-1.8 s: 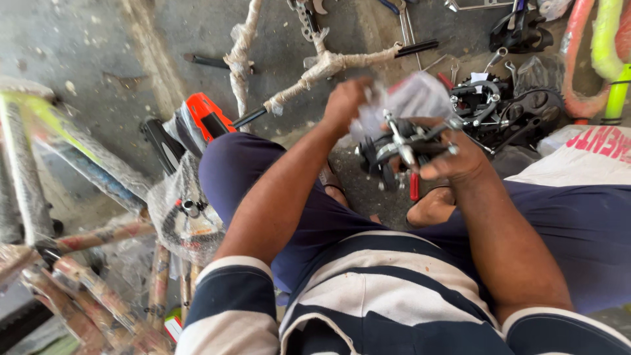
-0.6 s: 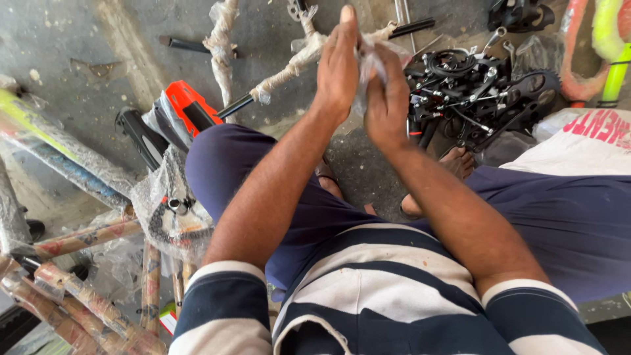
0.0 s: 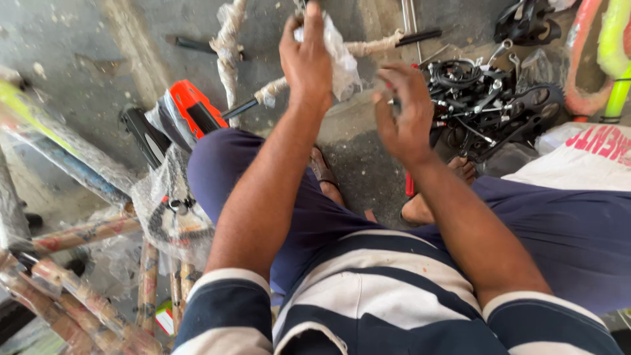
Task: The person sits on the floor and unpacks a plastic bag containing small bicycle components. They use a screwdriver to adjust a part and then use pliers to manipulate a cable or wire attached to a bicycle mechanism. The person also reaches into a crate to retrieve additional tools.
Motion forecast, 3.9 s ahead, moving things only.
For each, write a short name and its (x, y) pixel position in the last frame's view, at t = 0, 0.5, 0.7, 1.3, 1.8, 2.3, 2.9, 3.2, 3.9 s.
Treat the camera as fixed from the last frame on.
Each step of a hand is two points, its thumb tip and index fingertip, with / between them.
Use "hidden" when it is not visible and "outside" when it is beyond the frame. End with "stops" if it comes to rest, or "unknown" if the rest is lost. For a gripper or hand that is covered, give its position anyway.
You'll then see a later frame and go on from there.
clear plastic bag: (340, 59) (355, 65) (356, 62) (355, 62) (358, 62) (359, 70) (362, 72) (362, 65) (346, 53)
left hand: (311, 13)/(318, 22) (351, 19)/(351, 41) (352, 17)/(348, 39) (359, 18)/(353, 36) (357, 19)/(348, 34) (361, 28)/(352, 40) (366, 28)/(355, 40) (367, 21)/(354, 35) (357, 15)/(351, 23)
right hand: (376, 94)/(381, 72) (418, 120)/(419, 104) (416, 112)/(419, 98) (411, 102)/(410, 100) (419, 100)/(420, 95) (407, 102)/(410, 100) (479, 32)/(488, 25) (475, 53)/(486, 54) (359, 52)/(353, 41)

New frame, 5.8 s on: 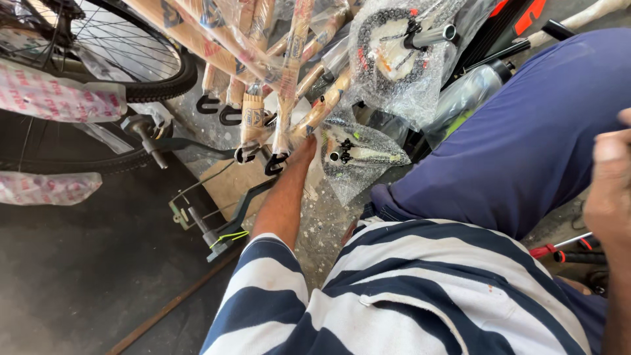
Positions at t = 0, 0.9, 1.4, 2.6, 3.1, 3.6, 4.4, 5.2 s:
clear plastic bag: (301, 110) (303, 95) (308, 99) (303, 113) (295, 109) (289, 90) hidden hidden
left hand: (311, 137)/(309, 139) (312, 111)/(315, 110) (315, 113)/(318, 106) (313, 76)/(316, 72) (303, 92)/(300, 89) (305, 134)/(291, 125) outside outside
right hand: (600, 158)/(593, 146) (338, 141)/(313, 113) (345, 135)/(324, 100) (353, 153)/(344, 125) (395, 90)/(391, 69) (594, 108)/(617, 100) outside outside

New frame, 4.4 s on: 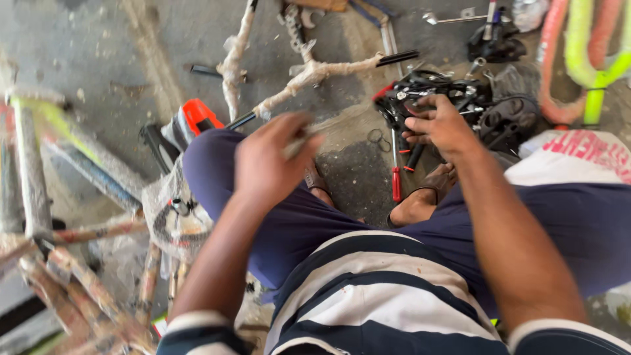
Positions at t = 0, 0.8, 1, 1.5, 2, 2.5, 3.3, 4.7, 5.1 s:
red-handled pliers: hidden hidden hidden hidden hidden hidden hidden (401, 151) (403, 129)
black brake lever: (301, 141) (323, 86) (353, 95) (374, 102) (372, 105) (372, 106) (345, 114) (353, 97) (357, 99)
black brake lever: (414, 108) (405, 95) (398, 145) (375, 153) stops
left hand: (314, 141)/(303, 124) (333, 86)/(320, 78) (357, 106)/(346, 88) (361, 116)/(363, 81) (352, 116)/(361, 88) (377, 124)/(369, 109) (348, 88)/(343, 83) (367, 93)/(363, 87) (369, 96)/(359, 84)
right hand: (408, 122)/(411, 108) (406, 123)/(414, 111) (405, 146)/(415, 133) (400, 97)/(392, 89) (398, 106)/(394, 97) (386, 109)/(383, 96) (366, 193)/(369, 176) (402, 152)/(431, 162) (439, 148)/(438, 122)

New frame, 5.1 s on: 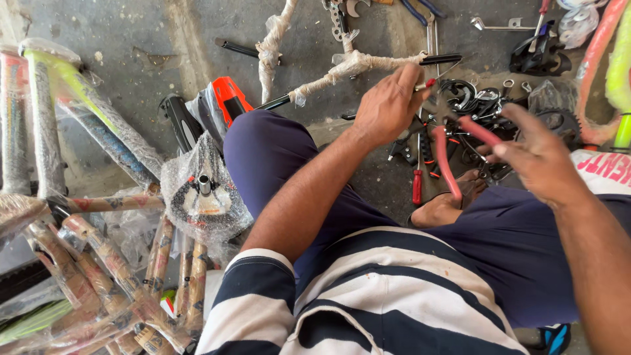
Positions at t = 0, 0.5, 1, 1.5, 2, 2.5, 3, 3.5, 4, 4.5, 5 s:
red-handled pliers: (452, 130) (509, 110) (450, 124) (445, 133) (444, 135) (442, 132) (462, 130) (536, 110) (496, 106) (495, 103) (473, 106)
black brake lever: (414, 94) (421, 105) (418, 108) (419, 119) (403, 105) (430, 104) (422, 96) (406, 97) (391, 124) stops
black brake lever: (400, 150) (400, 150) (400, 150) (400, 150) (400, 150) (400, 150) (400, 150) (400, 150) (411, 148) (450, 112) (437, 127)
left hand: (428, 92)/(418, 78) (433, 106)/(430, 91) (430, 117)/(423, 103) (428, 126)/(428, 117) (414, 104)/(406, 84) (417, 115)/(428, 86) (418, 115)/(418, 77) (403, 118)/(402, 82) (403, 155)/(410, 151) (450, 104)/(431, 103) (450, 136)/(432, 102)
right hand: (490, 153)/(488, 126) (486, 153)/(488, 130) (447, 160)/(453, 136) (440, 171)/(445, 151) (440, 175)/(442, 159) (433, 167)/(432, 158) (453, 155)/(457, 148) (494, 134)/(500, 129) (472, 138)/(476, 135) (466, 134)/(471, 129) (449, 135)/(456, 134)

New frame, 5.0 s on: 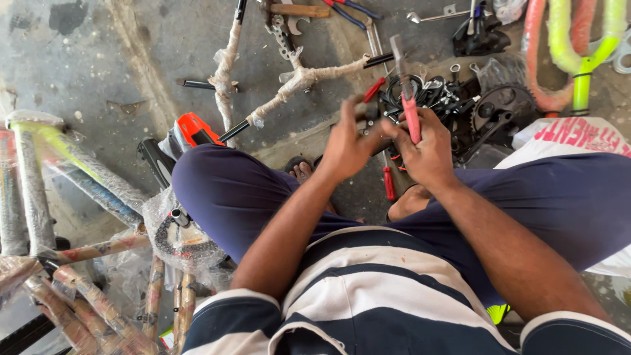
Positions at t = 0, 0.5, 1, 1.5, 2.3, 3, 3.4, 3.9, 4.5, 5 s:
red-handled pliers: (407, 99) (392, 123) (374, 137) (377, 149) (426, 111) (560, 80) (578, 88) (586, 88) (578, 83) (580, 79)
black brake lever: (375, 126) (348, 126) (334, 126) (331, 139) (357, 108) (356, 146) stops
black and silver brake caliper: (449, 97) (449, 97) (449, 97) (449, 97) (449, 97) (449, 97) (449, 97) (449, 97) (449, 97) (432, 93)
coiled black cable with brake part: (399, 91) (399, 91) (399, 91) (399, 91) (399, 91) (399, 91) (405, 89) (399, 84) (368, 85) (364, 84)
left hand: (390, 131)/(369, 103) (345, 122)/(350, 108) (342, 129)/(337, 108) (332, 122)/(339, 104) (359, 119)/(357, 96) (397, 143)/(399, 138) (428, 127)/(420, 98) (405, 100)/(400, 82) (380, 95)/(360, 72) (437, 109)/(422, 79)
right hand: (392, 130)/(400, 127) (387, 157)/(386, 136) (374, 170)/(378, 153) (379, 181)/(381, 169) (414, 126)/(411, 128) (556, 85)/(539, 83) (584, 91)/(558, 93) (583, 94)/(560, 95) (576, 89)/(550, 92) (574, 88)/(549, 92)

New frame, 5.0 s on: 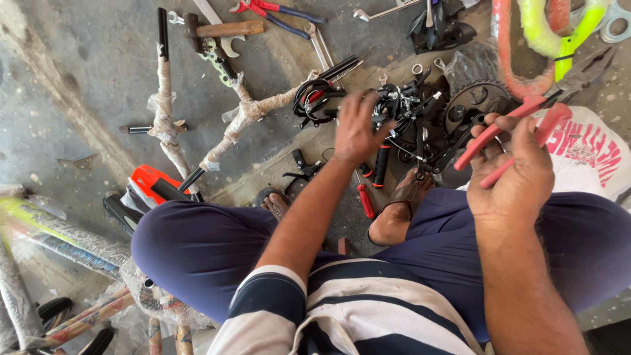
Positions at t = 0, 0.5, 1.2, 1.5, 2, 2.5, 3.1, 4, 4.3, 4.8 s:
red-handled pliers: (540, 110) (535, 106) (519, 109) (521, 105) (508, 106) (507, 105) (359, 139) (394, 117) (362, 137) (340, 179)
black brake lever: hidden hidden hidden hidden (418, 92) (391, 118) (336, 169) (286, 143) (303, 167) (287, 202)
black and silver brake caliper: (388, 103) (352, 85) (371, 69) stops
black brake caliper: (408, 116) (408, 116) (391, 98) (394, 89) (381, 93) stops
left hand: (395, 124)/(374, 92) (356, 102)/(352, 102) (390, 116)/(383, 107) (388, 115)/(390, 96) (432, 114)/(431, 112) (382, 131)/(380, 114) (319, 176)/(318, 154) (294, 151)/(288, 124) (291, 153)/(301, 135) (277, 179)/(303, 182)
right hand: (533, 121)/(506, 125) (527, 119)/(503, 120) (509, 123)/(489, 123) (511, 123)/(491, 123) (500, 118)/(487, 110) (454, 124)/(462, 114) (348, 184)/(348, 170) (390, 149)/(397, 143) (362, 176)/(363, 149) (348, 212)/(341, 178)

